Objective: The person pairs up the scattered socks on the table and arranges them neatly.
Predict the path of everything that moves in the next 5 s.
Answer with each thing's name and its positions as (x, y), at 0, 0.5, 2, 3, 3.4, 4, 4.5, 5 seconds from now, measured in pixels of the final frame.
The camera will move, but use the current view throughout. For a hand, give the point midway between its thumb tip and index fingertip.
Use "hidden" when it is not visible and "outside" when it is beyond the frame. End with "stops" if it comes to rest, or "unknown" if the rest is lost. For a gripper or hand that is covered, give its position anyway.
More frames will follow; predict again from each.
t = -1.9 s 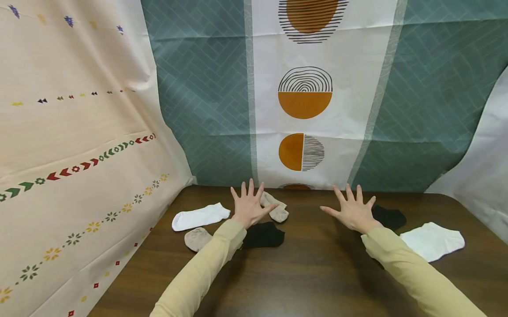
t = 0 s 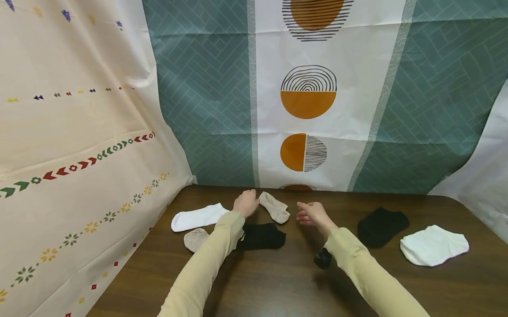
beige ankle sock: (275, 208) (275, 208) (274, 210) (280, 214) (282, 214) (291, 211) (299, 214) (306, 216)
left hand: (255, 199) (260, 202) (255, 198) (259, 202) (259, 206) (267, 205) (275, 209) (280, 211)
right hand: (297, 206) (291, 214) (287, 218) (294, 217) (298, 216) (307, 211) (316, 211) (323, 214)

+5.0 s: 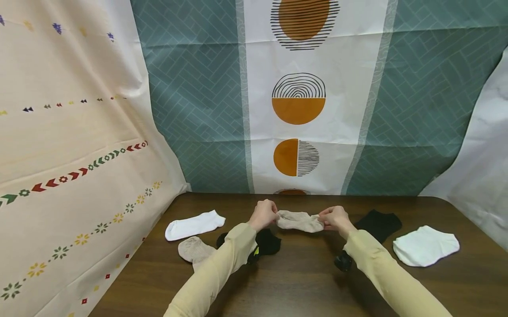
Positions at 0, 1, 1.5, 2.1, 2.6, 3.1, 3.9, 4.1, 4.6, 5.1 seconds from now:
beige ankle sock: (300, 221) (307, 226) (308, 229) (312, 233) (313, 235) stops
left hand: (275, 217) (281, 223) (283, 226) (285, 230) (287, 232) (287, 235) (287, 235) (287, 235) (283, 225) (279, 222)
right hand: (317, 218) (323, 223) (324, 225) (328, 229) (329, 232) (330, 232) (330, 234) (330, 233) (331, 227) (328, 224)

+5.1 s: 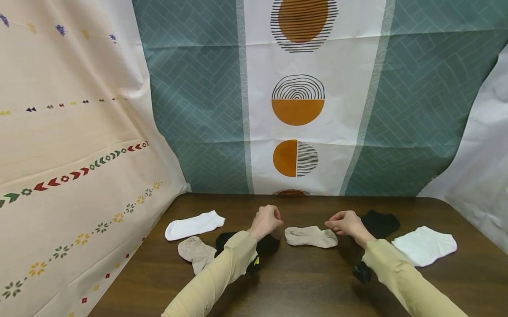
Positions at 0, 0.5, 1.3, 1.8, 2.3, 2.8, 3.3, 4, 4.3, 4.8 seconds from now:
left hand: (278, 222) (274, 222) (263, 220) (255, 219) (240, 219) (227, 219) (210, 222) (188, 229) (184, 234) (181, 239)
right hand: (326, 224) (323, 223) (310, 220) (295, 220) (282, 225) (267, 231) (249, 240) (230, 250) (223, 255) (214, 262)

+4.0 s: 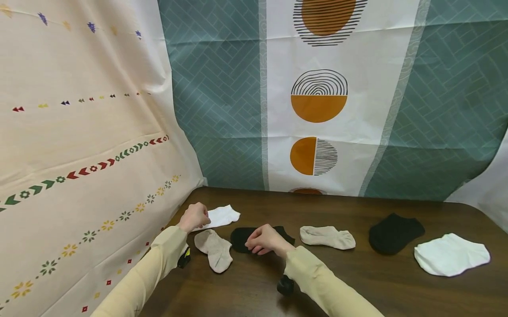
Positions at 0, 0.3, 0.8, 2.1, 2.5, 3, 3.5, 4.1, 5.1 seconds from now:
beige ankle sock: (214, 248) (214, 248) (214, 248) (216, 241) (226, 233) (235, 229) (238, 228) (245, 226) (260, 224)
left hand: (205, 222) (200, 226) (197, 231) (192, 235) (199, 231) (207, 227) (212, 225) (219, 223) (232, 220)
right hand: (244, 245) (237, 250) (229, 255) (227, 251) (237, 239) (246, 235) (251, 231) (260, 228) (273, 224)

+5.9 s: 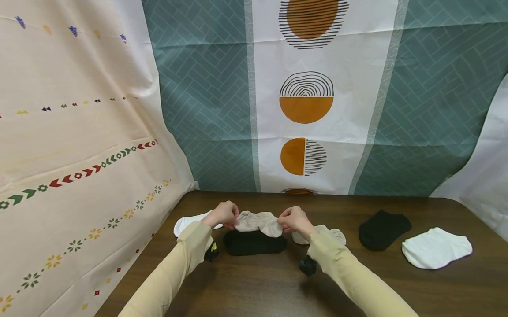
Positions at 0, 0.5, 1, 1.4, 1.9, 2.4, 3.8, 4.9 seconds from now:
beige ankle sock: (259, 223) (265, 221) (270, 220) (275, 220) (282, 219) (289, 220) (307, 223) (318, 230)
left hand: (234, 223) (239, 221) (245, 219) (249, 219) (255, 218) (263, 219) (280, 224) (290, 229)
right hand: (276, 222) (283, 220) (289, 219) (293, 219) (300, 218) (307, 219) (326, 223) (337, 229)

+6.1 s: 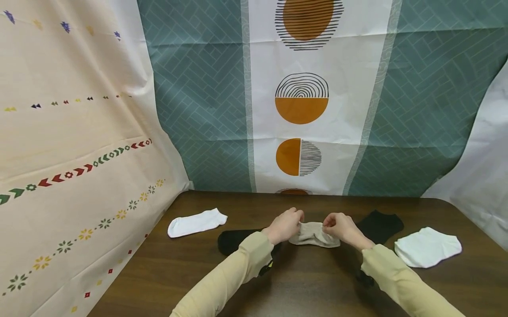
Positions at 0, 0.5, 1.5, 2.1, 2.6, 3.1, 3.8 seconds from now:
beige ankle sock: (314, 241) (314, 241) (308, 230) (304, 224) (302, 221) (300, 216) (299, 212)
beige ankle sock: (314, 232) (314, 232) (306, 223) (302, 217) (300, 214) (299, 210) (298, 206)
left hand: (298, 224) (301, 238) (296, 236) (295, 231) (294, 228) (291, 224) (290, 219)
right hand: (323, 229) (321, 238) (313, 231) (311, 226) (309, 222) (310, 218) (308, 214)

